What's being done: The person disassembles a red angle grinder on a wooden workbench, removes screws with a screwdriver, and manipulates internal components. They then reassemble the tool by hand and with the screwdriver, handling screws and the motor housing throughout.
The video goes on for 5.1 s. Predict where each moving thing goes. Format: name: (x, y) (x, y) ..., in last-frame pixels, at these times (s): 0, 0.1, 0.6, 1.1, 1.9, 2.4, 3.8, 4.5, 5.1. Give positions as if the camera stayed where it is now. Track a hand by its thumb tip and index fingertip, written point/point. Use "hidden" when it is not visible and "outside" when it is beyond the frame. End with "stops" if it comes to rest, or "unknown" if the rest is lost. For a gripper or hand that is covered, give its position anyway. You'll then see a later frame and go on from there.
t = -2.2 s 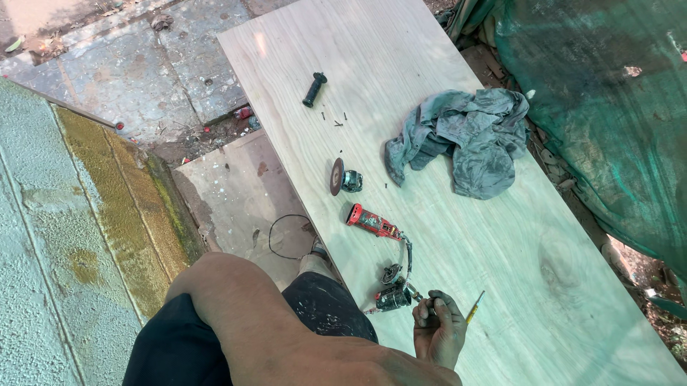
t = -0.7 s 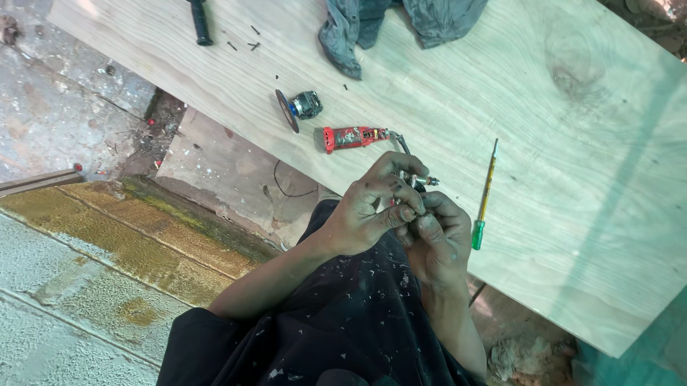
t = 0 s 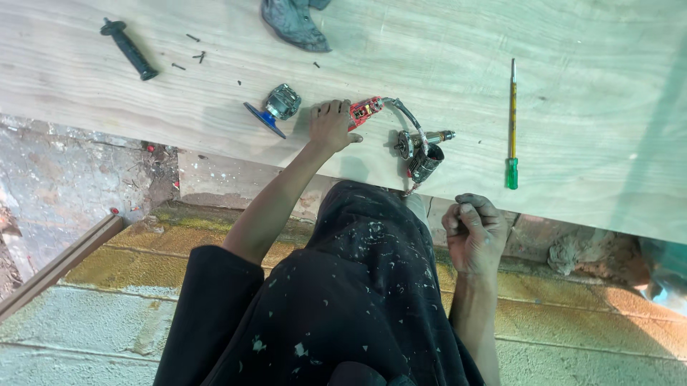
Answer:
red angle grinder motor housing: (349, 117) (348, 118) (338, 158) (373, 203) (387, 199) stops
small dark carbon brush holder: (459, 210) (448, 212) (452, 179) (428, 201) (409, 193) (405, 194) stops
left hand: (361, 138)/(349, 98) (365, 134)/(355, 98) (363, 161)/(358, 140) (386, 218)/(377, 175) stops
right hand: (463, 209)/(462, 202) (453, 210)/(452, 205) (455, 173)/(452, 168) (417, 202)/(416, 198) (406, 197)/(407, 191) (404, 199)/(409, 197) stops

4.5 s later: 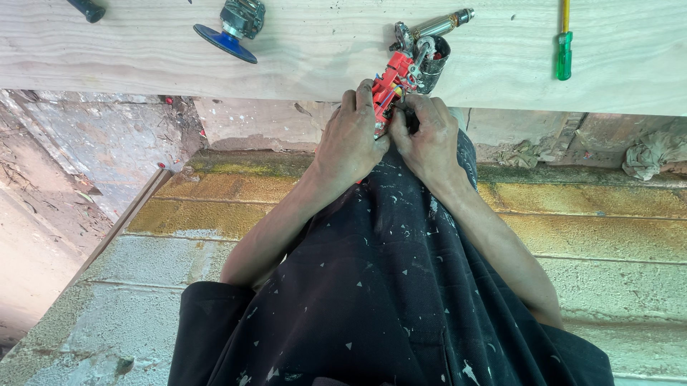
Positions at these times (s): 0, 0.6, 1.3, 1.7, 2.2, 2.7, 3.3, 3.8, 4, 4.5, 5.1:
left hand: (385, 139)/(365, 81) (383, 138)/(364, 80) (386, 139)/(364, 81) (388, 131)/(370, 78) (383, 126)/(370, 84) (387, 123)/(371, 87) (386, 120)/(370, 87) (384, 117)/(369, 86) (385, 117)/(368, 85) (386, 118)/(367, 83) (382, 108)/(369, 85)

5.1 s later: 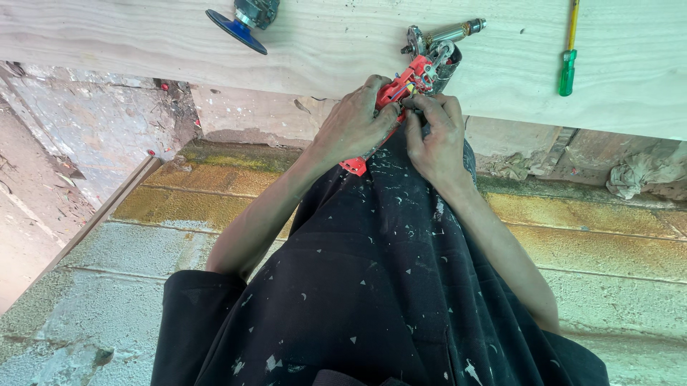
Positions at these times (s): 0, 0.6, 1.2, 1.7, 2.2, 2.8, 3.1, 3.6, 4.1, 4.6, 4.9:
red angle grinder motor housing: (386, 112) (384, 117) (386, 121) (375, 117) (343, 134) (327, 134) (321, 135) (338, 137) (343, 137) (348, 135) (351, 136)
yellow screwdriver with green handle: (573, 21) (573, 21) (573, 21) (573, 21) (573, 21) outside (553, 35) (481, 157) (488, 164) (492, 169) (471, 179)
left hand: (394, 106)/(383, 83) (407, 120)/(386, 89) (403, 121)/(392, 97) (387, 120)/(379, 97) (354, 132)/(343, 94) (336, 127)/(278, 63) (328, 127)/(280, 63) (348, 134)/(305, 62) (357, 136)/(316, 62) (367, 151)/(350, 108) (369, 151)/(349, 112)
right hand: (411, 115)/(409, 101) (413, 136)/(411, 104) (406, 138)/(415, 109) (397, 137)/(404, 110) outside outside unknown

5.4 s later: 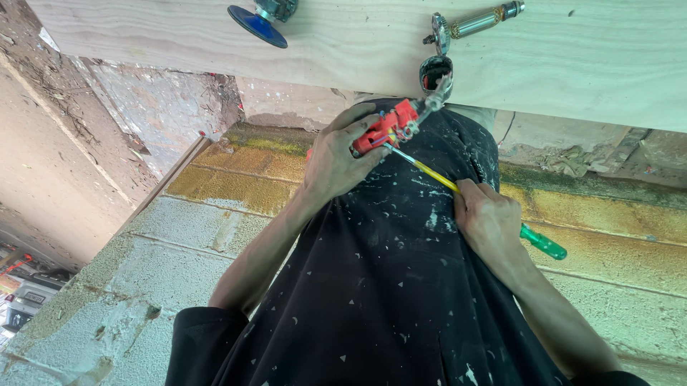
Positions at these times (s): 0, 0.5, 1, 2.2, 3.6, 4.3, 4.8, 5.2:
red angle grinder motor housing: (370, 137) (370, 138) (370, 137) (348, 126) (371, 109) (384, 177) (432, 199) (433, 198)
black cylindrical rear cover: (436, 78) (436, 78) (436, 78) (436, 78) (468, 110) (493, 77) (449, 160) (412, 158)
yellow screwdriver with green handle: (471, 198) (475, 198) (482, 203) (481, 177) (589, 46) stops
left hand: (384, 152)/(375, 116) (381, 154)/(377, 114) (380, 153)/(377, 115) (373, 127)/(360, 93) (354, 65)/(385, 77) (367, 131)/(409, 149) (401, 166)/(441, 166) (394, 171)/(441, 164)
right hand: (456, 192)/(459, 185) (450, 191)/(450, 170) (453, 196)/(456, 176) (472, 170)/(477, 157) (457, 128)/(471, 106) (477, 91)/(511, 57) (475, 94)/(503, 61) (500, 162)/(514, 135)

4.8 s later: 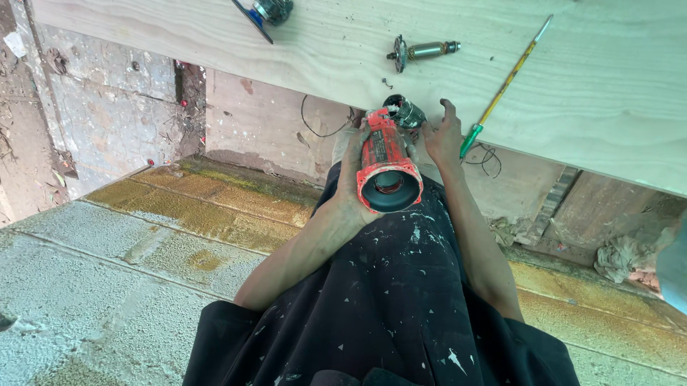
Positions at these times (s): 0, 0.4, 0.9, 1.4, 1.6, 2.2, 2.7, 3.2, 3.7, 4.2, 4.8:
red angle grinder motor housing: (386, 163) (388, 162) (383, 159) (370, 162) (365, 162) (373, 167) (362, 164) (359, 165) (355, 147) (358, 147) (339, 160)
black cylindrical rear cover: (405, 112) (373, 108) (344, 106) (342, 106) (346, 113) (346, 110) (343, 114) (341, 108) (339, 101) (315, 100) (310, 112)
left hand: (363, 124)/(396, 131) (356, 126)/(397, 132) (352, 128)/(380, 123) (339, 131)/(367, 132) (332, 129)/(363, 131) (344, 140)/(370, 141) (329, 134)/(361, 136) (326, 136)/(358, 137) (331, 120)/(357, 118) (333, 123)/(352, 116) (305, 126)/(338, 125)
right hand: (423, 123)/(444, 99) (444, 157)/(455, 135) (386, 224)/(396, 178) (429, 229)/(435, 196) (464, 207)/(465, 200) (396, 205)/(430, 156) (379, 230)/(384, 191) (375, 228)/(382, 191) (372, 203)/(379, 167) (369, 205)/(374, 164) (436, 202)/(435, 198)

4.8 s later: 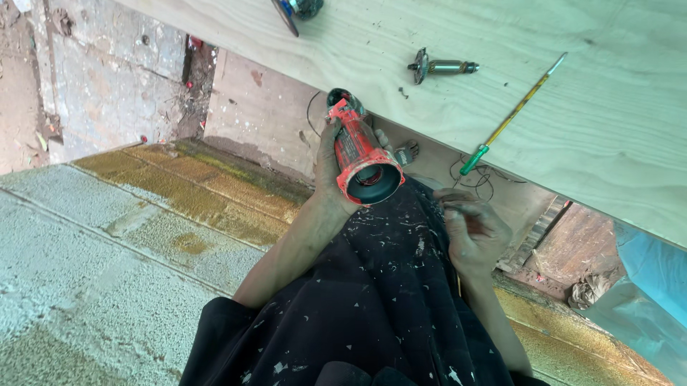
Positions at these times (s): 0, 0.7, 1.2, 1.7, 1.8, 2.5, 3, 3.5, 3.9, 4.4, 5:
red angle grinder motor housing: (360, 155) (356, 168) (365, 179) (382, 177) (390, 182) (437, 183) (420, 194) (417, 189) (418, 191) (422, 184) (364, 127)
black cylindrical rear cover: (345, 103) (353, 118) (355, 122) (345, 101) (342, 71) (403, 86) (390, 84) (402, 89) (405, 89) (405, 83) (354, 24)
left hand: (333, 117)/(364, 121) (327, 130)/(367, 137) (338, 137)/(374, 150) (379, 158)/(390, 157) (409, 182)/(394, 155) (386, 169)/(394, 163) (406, 169)/(411, 143) (414, 190)/(409, 147) (416, 191)/(409, 147) (410, 183)/(413, 149) (374, 140)/(381, 124)
right hand: (449, 210)/(449, 206) (448, 199)/(459, 199) (441, 200)/(450, 197) (452, 198)/(448, 188) (455, 199)/(446, 177) (441, 218)/(416, 183) (414, 222)/(407, 187) (401, 220)/(421, 163) (402, 223)/(416, 171) (402, 217)/(419, 164) (415, 157)/(420, 139)

